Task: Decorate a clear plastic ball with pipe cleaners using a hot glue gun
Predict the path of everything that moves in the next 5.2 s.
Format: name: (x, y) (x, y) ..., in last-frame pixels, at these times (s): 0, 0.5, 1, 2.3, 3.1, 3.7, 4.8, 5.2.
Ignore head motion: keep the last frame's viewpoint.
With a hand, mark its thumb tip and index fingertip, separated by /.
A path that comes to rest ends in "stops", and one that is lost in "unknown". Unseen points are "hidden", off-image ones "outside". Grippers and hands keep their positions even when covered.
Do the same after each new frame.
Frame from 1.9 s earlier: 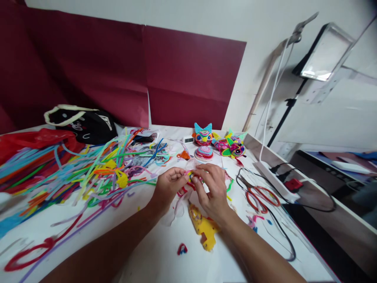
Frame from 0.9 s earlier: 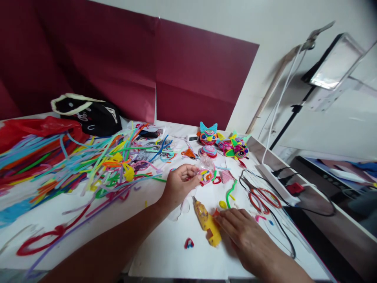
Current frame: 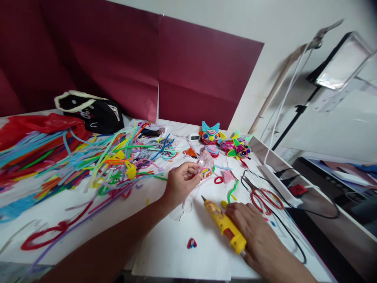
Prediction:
yellow hot glue gun: (227, 228) (236, 193) (235, 184) (225, 174) (224, 174) (228, 173) (231, 174) (231, 174)
right hand: (232, 227)/(224, 220) (243, 203)/(237, 196) (248, 193)/(238, 190) (241, 179)/(238, 178) (238, 178)/(237, 179) (241, 177)/(237, 178) (244, 178)/(241, 180) (243, 179)/(241, 180)

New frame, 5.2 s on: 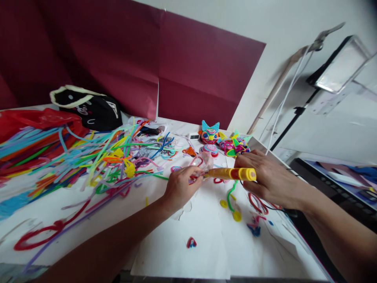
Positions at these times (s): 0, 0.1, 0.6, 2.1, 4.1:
clear plastic ball decorated with pipe cleaners: (201, 164) (202, 164) (203, 166) (196, 167) (213, 184)
yellow hot glue gun: (233, 174) (233, 174) (235, 175) (209, 220) (212, 222)
left hand: (199, 177)/(202, 173) (199, 176)/(202, 172) (199, 174)/(199, 173) (188, 163)/(185, 161) unknown
right hand: (245, 178)/(242, 180) (244, 179)/(241, 180) (245, 182)/(236, 180) (218, 228)/(208, 216) (232, 186)/(228, 186)

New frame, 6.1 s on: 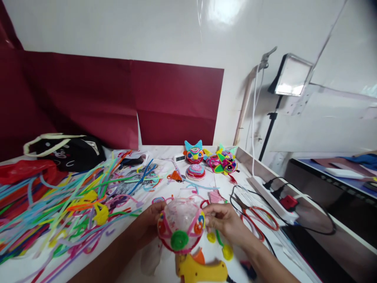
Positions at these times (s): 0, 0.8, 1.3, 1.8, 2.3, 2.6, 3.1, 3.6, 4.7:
clear plastic ball decorated with pipe cleaners: (181, 225) (186, 227) (190, 213) (195, 207) (193, 208) (192, 208) (190, 211) stops
left hand: (164, 218)/(170, 215) (166, 222)/(171, 215) (173, 205)/(173, 195) (176, 198)/(173, 191) (176, 200)/(173, 193) (175, 203)/(173, 195) (174, 205)/(172, 198) stops
right hand: (201, 222)/(199, 221) (207, 225)/(201, 221) (209, 219)/(207, 216) (212, 215)/(208, 207) (213, 214)/(210, 206) (211, 214)/(209, 208) (209, 216)/(208, 213) stops

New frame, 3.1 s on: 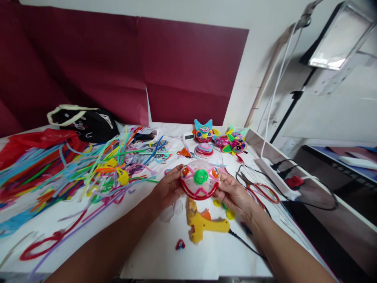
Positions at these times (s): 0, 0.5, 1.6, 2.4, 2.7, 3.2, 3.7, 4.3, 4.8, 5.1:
clear plastic ball decorated with pipe cleaners: (200, 179) (200, 179) (200, 180) (202, 184) (203, 187) (206, 190) (207, 192) (206, 191) stops
left hand: (186, 173)/(183, 168) (186, 173)/(183, 168) (186, 174)/(182, 168) (185, 177)/(183, 172) (184, 180)/(189, 171) (184, 187)/(188, 182) (184, 187)/(189, 183) (183, 187)/(189, 183) (182, 185)/(190, 181) (180, 176)/(187, 180)
right hand: (217, 184)/(215, 182) (218, 184)/(215, 182) (218, 184)/(215, 182) (220, 187)/(217, 186) (220, 189)/(217, 186) (222, 196)/(219, 189) (223, 196)/(222, 190) (222, 195)/(220, 189) (221, 194)/(219, 188) (221, 193)/(217, 187)

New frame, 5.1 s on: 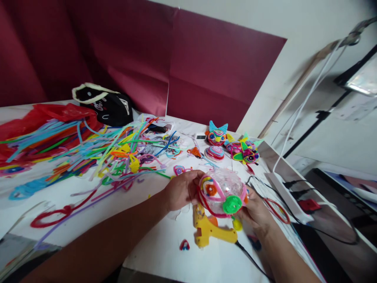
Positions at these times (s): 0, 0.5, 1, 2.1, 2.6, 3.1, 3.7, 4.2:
clear plastic ball decorated with pipe cleaners: (222, 193) (223, 191) (224, 188) (227, 170) (226, 172) (227, 171) (218, 176) (214, 176)
left hand: (199, 174)/(204, 180) (203, 181)/(203, 181) (201, 187)/(208, 178) (205, 172)/(200, 177) (201, 166)/(192, 176) (203, 173)/(197, 168) (212, 182)/(209, 176) (210, 180)/(204, 174)
right hand: (238, 200)/(233, 194) (239, 198)/(233, 189) (241, 197)/(234, 185) (245, 185)/(242, 181) (246, 185)/(240, 180) (247, 184)/(241, 181) (237, 185)/(232, 184) (232, 184)/(225, 182)

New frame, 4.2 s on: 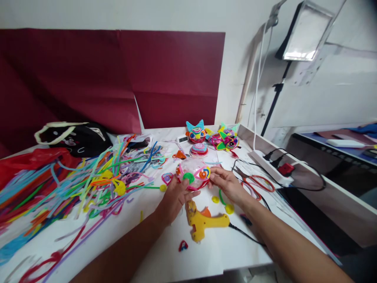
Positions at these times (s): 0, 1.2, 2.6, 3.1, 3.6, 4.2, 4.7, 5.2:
clear plastic ball decorated with pipe cleaners: (193, 174) (172, 160) (169, 161) (170, 161) (172, 160) (175, 164) (174, 164) (185, 168)
left hand: (188, 179)/(185, 175) (174, 169)/(167, 162) (170, 168)/(164, 168) (169, 169)/(165, 167) (171, 169)/(167, 165) (173, 170)/(169, 163) (173, 168)/(170, 163) (184, 173)/(180, 166)
right hand: (209, 175)/(205, 175) (213, 171)/(212, 173) (220, 168)/(221, 173) (220, 162)/(218, 168) (219, 163)/(220, 167) (190, 179)/(190, 160) (181, 170)/(181, 157) (195, 161)/(195, 163)

